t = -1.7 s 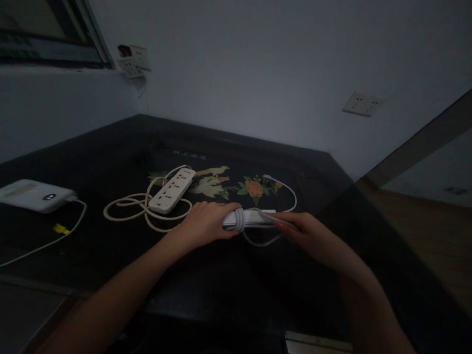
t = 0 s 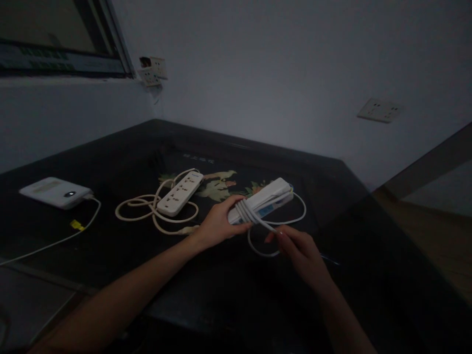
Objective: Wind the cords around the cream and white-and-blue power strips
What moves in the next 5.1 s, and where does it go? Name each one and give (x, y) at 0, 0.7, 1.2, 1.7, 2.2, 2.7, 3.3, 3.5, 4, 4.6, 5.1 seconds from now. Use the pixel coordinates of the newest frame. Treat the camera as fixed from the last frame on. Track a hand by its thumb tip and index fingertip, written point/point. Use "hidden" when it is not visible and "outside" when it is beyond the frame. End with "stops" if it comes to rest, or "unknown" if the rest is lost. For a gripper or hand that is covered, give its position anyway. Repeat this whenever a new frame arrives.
white-and-blue power strip with cord: (260, 204) (266, 222) (276, 291) (265, 247) (264, 222) (262, 214) (267, 224) (267, 221) (269, 226) (264, 219) (262, 220)
left hand: (251, 225)/(248, 201) (244, 231)/(262, 222) (245, 295)/(268, 264) (246, 259)/(256, 232) (249, 240)/(258, 210) (255, 231)/(254, 204) (258, 233)/(257, 210) (255, 229)/(256, 211) (256, 236)/(263, 212) (255, 225)/(256, 209) (255, 224)/(255, 209)
right hand: (275, 232)/(266, 245) (272, 256)/(280, 266) (271, 229)/(281, 244) (271, 230)/(279, 251) (265, 242)/(251, 235) (271, 234)/(270, 249) (275, 234)/(278, 259) (279, 235)/(278, 260) (276, 248)/(277, 266) (274, 232)/(269, 232) (270, 236)/(268, 236)

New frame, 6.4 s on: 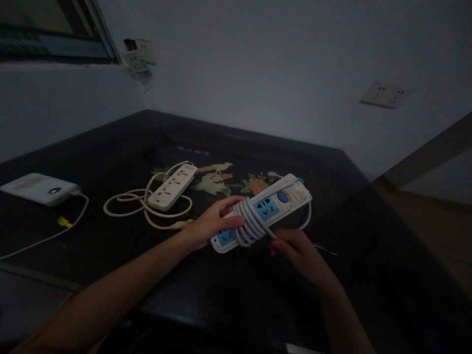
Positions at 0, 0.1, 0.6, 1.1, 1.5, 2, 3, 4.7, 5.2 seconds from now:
white-and-blue power strip with cord: (260, 213) (261, 214) (263, 280) (258, 256) (260, 248) (255, 230) (253, 218) (262, 259) (260, 250)
left hand: (247, 222)/(250, 204) (243, 224)/(253, 207) (237, 292)/(265, 256) (242, 272)/(258, 241) (245, 266)/(257, 227) (247, 248)/(257, 216) (252, 222)/(252, 200) (232, 270)/(264, 232) (248, 271)/(258, 228)
right hand: (268, 238)/(274, 258) (272, 244)/(279, 262) (272, 263)/(275, 261) (269, 235)/(271, 230) (259, 226)/(261, 226) (264, 220)/(262, 221) (272, 229)/(261, 210) (277, 226)/(287, 235) (255, 214)/(267, 219)

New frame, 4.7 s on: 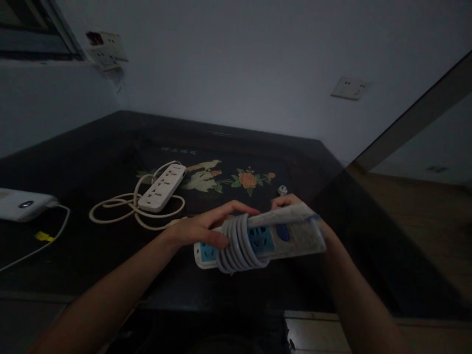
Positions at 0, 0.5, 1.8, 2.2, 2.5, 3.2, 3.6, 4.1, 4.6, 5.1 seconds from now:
white-and-blue power strip with cord: (256, 239) (254, 234) (243, 199) (246, 202) (248, 207) (258, 254) (254, 242) (257, 241) (256, 237) (259, 225)
left hand: (230, 248)/(255, 215) (245, 252)/(250, 215) (235, 201)/(239, 186) (233, 202)/(245, 190) (233, 210)/(246, 192) (248, 270)/(263, 235) (251, 257)/(259, 216) (254, 254)/(262, 223) (255, 248)/(262, 211) (253, 229)/(258, 202)
right hand: (267, 210)/(276, 218) (246, 202)/(257, 205) (271, 209)/(263, 207) (264, 217)/(259, 219) (265, 217)/(259, 217) (256, 226)/(256, 227) (259, 218)/(261, 206) (271, 220)/(253, 212) (273, 215)/(254, 214) (285, 239)/(288, 230)

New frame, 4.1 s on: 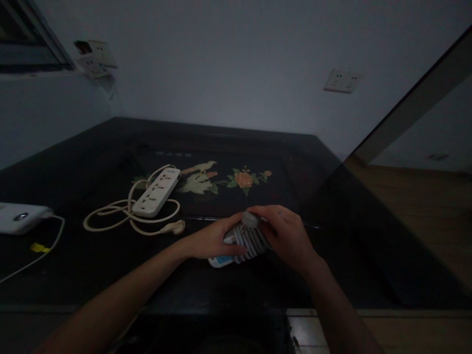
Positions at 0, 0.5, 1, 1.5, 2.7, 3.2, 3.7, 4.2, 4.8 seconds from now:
white-and-blue power strip with cord: (249, 241) (249, 237) (251, 225) (251, 226) (252, 232) (250, 223) (248, 225) (245, 230) (246, 229)
left hand: (247, 254)/(256, 222) (248, 248)/(255, 210) (245, 229)/(251, 202) (246, 231)/(248, 198) (250, 245)/(258, 208) (248, 242)/(259, 211) (248, 237)/(253, 204) (249, 234)/(249, 205) (250, 234)/(248, 208)
right hand: (262, 219)/(244, 212) (264, 214)/(245, 214) (278, 238)/(281, 228) (274, 235)/(271, 231) (265, 227)/(261, 216) (256, 227)/(261, 221) (266, 217)/(266, 214) (267, 211)/(264, 213) (269, 217)/(265, 218)

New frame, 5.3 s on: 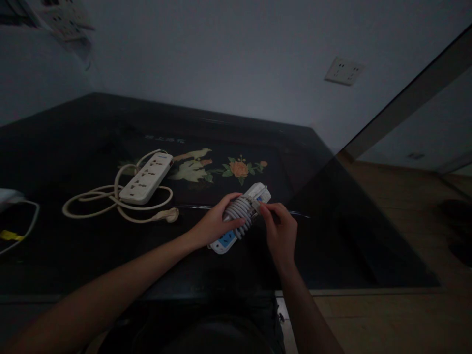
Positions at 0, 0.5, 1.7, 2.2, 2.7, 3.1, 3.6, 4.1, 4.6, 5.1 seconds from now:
white-and-blue power strip with cord: (240, 216) (240, 214) (240, 221) (241, 221) (241, 221) (240, 217) (234, 200) (243, 206) (235, 203) (233, 201)
left hand: (246, 220)/(243, 195) (248, 223)/(245, 192) (245, 216)/(245, 198) (246, 217)/(242, 201) (245, 217)/(243, 202) (244, 210)/(243, 200) (233, 194)/(235, 191) (243, 212)/(244, 196) (237, 206)/(239, 198) (241, 215)/(235, 196)
right hand: (263, 207)/(258, 209) (258, 209)/(257, 204) (253, 213)/(254, 208) (254, 214)/(254, 208) (254, 215)/(253, 207) (261, 214)/(261, 201) (239, 224)/(249, 197) (233, 224)/(255, 196) (247, 219)/(257, 212) (247, 221)/(251, 210)

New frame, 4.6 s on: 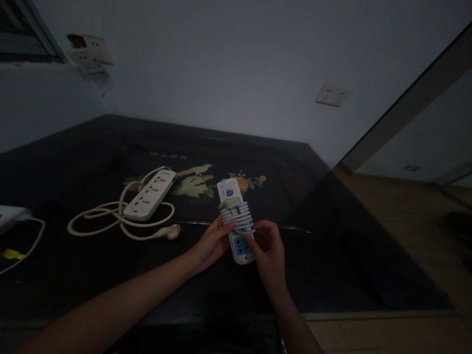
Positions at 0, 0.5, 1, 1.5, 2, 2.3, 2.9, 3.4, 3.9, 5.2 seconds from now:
white-and-blue power strip with cord: (236, 219) (233, 218) (235, 220) (234, 220) (234, 219) (233, 219) (243, 228) (295, 196) (299, 202) (302, 205)
left hand: (238, 223)/(239, 214) (241, 232)/(235, 212) (241, 230)/(236, 213) (240, 228)/(237, 214) (240, 227)/(236, 212) (240, 225)/(234, 212) (245, 234)/(242, 216) (244, 234)/(249, 223) (242, 238)/(250, 233) (242, 243)/(251, 245)
right hand: (247, 235)/(257, 228) (247, 238)/(251, 226) (244, 240)/(252, 224) (242, 242)/(249, 217) (244, 241)/(253, 217) (243, 242)/(247, 221) (244, 248)/(246, 225) (297, 205)/(297, 201) (302, 209)/(301, 204) (309, 210)/(309, 205)

